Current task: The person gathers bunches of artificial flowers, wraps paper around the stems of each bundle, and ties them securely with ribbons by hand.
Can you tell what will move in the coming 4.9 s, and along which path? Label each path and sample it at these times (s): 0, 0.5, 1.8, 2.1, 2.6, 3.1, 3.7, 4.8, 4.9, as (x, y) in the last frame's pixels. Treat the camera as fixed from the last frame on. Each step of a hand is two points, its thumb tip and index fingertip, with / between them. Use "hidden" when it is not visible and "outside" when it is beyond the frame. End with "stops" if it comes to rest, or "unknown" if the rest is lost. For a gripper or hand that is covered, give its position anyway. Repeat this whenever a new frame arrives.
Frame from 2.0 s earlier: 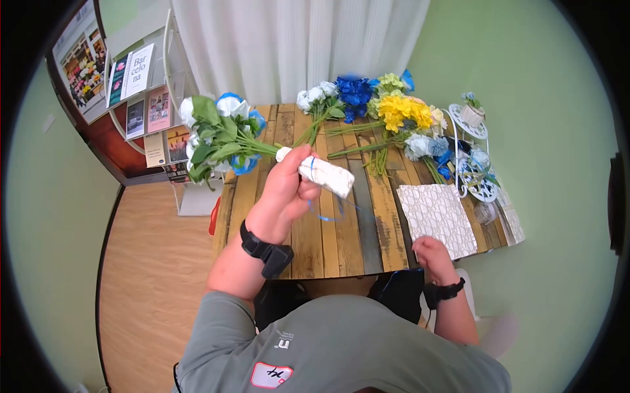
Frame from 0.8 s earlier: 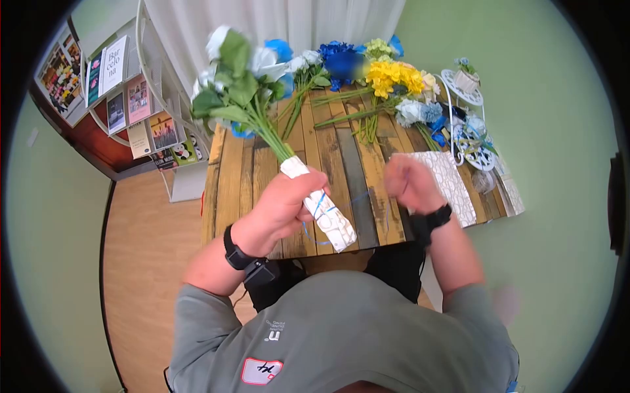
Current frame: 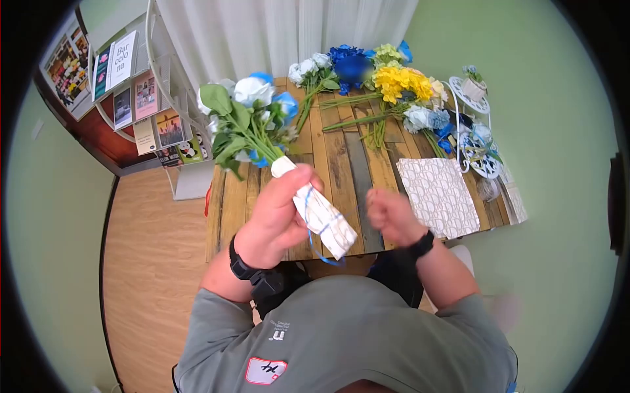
white and blue rose bouquet with paper-wrapped stems: (268, 149) (254, 144) (252, 151) (276, 133) (302, 149) (284, 158) (277, 147) (319, 141) (319, 139)
thin blue ribbon: (315, 224) (345, 212) (341, 202) (357, 199) (355, 222) (355, 200) (353, 206) (352, 225) (353, 222)
left hand: (303, 164)/(312, 184) (334, 192)/(335, 199) (326, 170)/(332, 181) (349, 173)/(350, 181) (352, 197)/(352, 205) (349, 178)/(349, 187) (346, 183)/(346, 189) (357, 207)/(355, 212) (357, 204)/(357, 210)
right hand: (373, 198)/(375, 202) (385, 112)/(389, 120) (365, 214)/(360, 218) (363, 223)/(361, 219) (372, 209)/(369, 218) (350, 221)/(347, 218) (356, 222)/(356, 221) (351, 231)/(354, 236) (351, 227)/(351, 231)

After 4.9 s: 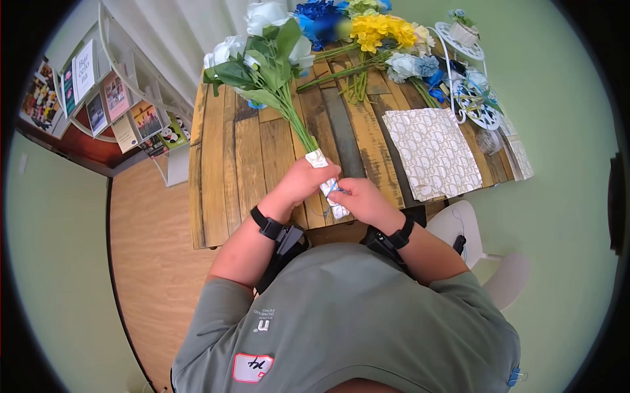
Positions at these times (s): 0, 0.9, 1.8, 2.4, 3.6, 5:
white and blue rose bouquet with paper-wrapped stems: (283, 102) (259, 132) (266, 137) (261, 133) (247, 132) (251, 132)
thin blue ribbon: (334, 189) (327, 196) (333, 192) (327, 185) hidden (300, 195)
left hand: (336, 168)/(337, 174) (337, 174)/(334, 171) (332, 167)/(333, 164) (321, 187)/(331, 179) (289, 178)/(288, 180) (297, 185)/(299, 188)
right hand: (331, 195)/(333, 199) (325, 203)/(330, 204) (331, 195)/(332, 188) (327, 185)/(324, 182) (294, 189)/(295, 188) (318, 172)/(313, 173)

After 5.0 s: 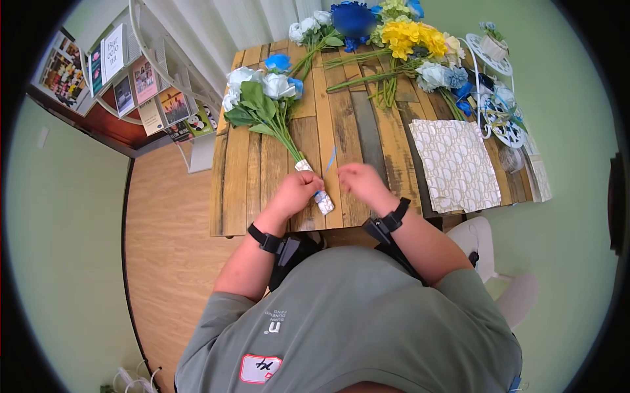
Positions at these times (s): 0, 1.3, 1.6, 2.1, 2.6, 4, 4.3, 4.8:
thin blue ribbon: (321, 195) (314, 188) (303, 185) (307, 185) (296, 190) (295, 196) (298, 195) (301, 196)
left hand: (320, 184)/(321, 187) (300, 191)/(299, 191) (293, 197)/(290, 199) (308, 167)/(305, 170) (292, 193)/(290, 186) (287, 185)/(289, 188) (292, 184)/(296, 189) (294, 186)/(298, 186)
right hand: (341, 173)/(336, 174) (308, 174)/(308, 178) (306, 182)/(309, 184) (306, 186)/(307, 189) (292, 182)/(291, 187) (297, 188)/(300, 186) (299, 187)/(302, 185) (301, 185)/(306, 185)

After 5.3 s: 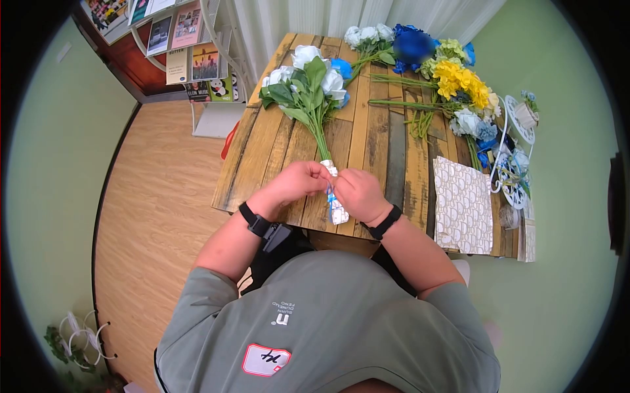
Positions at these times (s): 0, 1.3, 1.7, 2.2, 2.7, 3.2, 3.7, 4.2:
left hand: (328, 185)/(330, 184) (318, 185)/(320, 190) (319, 193)/(317, 197) (323, 206)/(320, 204) (320, 186)/(317, 182) (310, 204)/(305, 204) (307, 194)/(306, 181) (322, 202)/(322, 199)
right hand: (337, 188)/(341, 187) (363, 170)/(358, 181) (357, 180)/(356, 188) (334, 189)/(331, 187) (328, 198)/(331, 200) (331, 195)/(330, 196) (327, 197)/(324, 198) (327, 199)/(324, 200)

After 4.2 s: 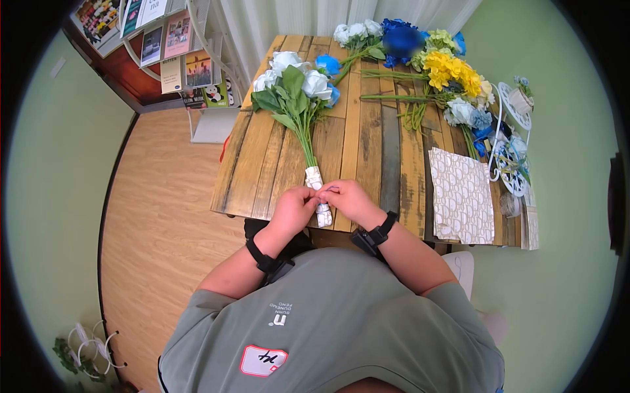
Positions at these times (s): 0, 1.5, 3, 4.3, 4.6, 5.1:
thin blue ribbon: (322, 200) (327, 195) (337, 187) (335, 191) (334, 189) (337, 196)
left hand: (317, 199)/(317, 196) (323, 196)/(323, 189) (332, 193)/(331, 189) stops
right hand: (321, 195)/(318, 197) (327, 190)/(324, 191) (335, 184)/(329, 187) (340, 189)/(336, 184) (342, 190)/(335, 184) (342, 190)/(345, 192)

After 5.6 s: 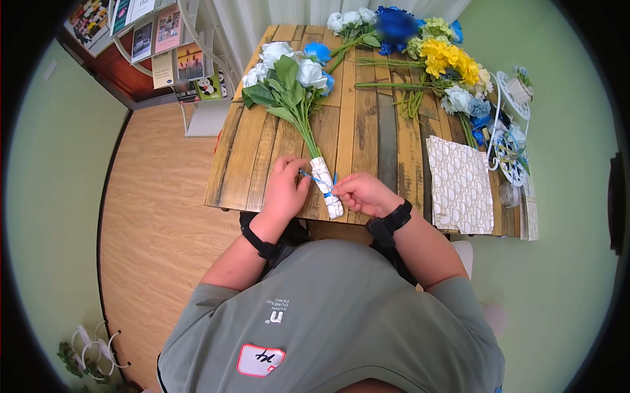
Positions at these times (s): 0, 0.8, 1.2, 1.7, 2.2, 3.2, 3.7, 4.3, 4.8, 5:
white and blue rose bouquet with paper-wrapped stems: (299, 117) (299, 117) (299, 117) (299, 117) (299, 117) (299, 117) (294, 106) (257, 89) (272, 34) (288, 26)
thin blue ribbon: (328, 191) (329, 190) (327, 188) (329, 186) (329, 186) (333, 192) (335, 180) (304, 179) (257, 123) (268, 91)
left hand: (308, 173)/(307, 168) (326, 196)/(324, 195) (325, 197)/(321, 196) (327, 197)/(321, 197) (327, 197)/(321, 199) (316, 195)/(312, 196) (310, 186)/(310, 186) (301, 156)/(300, 146) (264, 96)/(266, 92) (278, 66)/(276, 65)
right hand: (336, 190)/(338, 194) (331, 190)/(333, 195) (330, 188)/(329, 194) (330, 188)/(326, 189) (329, 189)/(328, 191) (349, 167)/(347, 161) (326, 178)/(327, 171) (316, 187)/(312, 172) (382, 187)/(384, 185) (381, 184)/(382, 183)

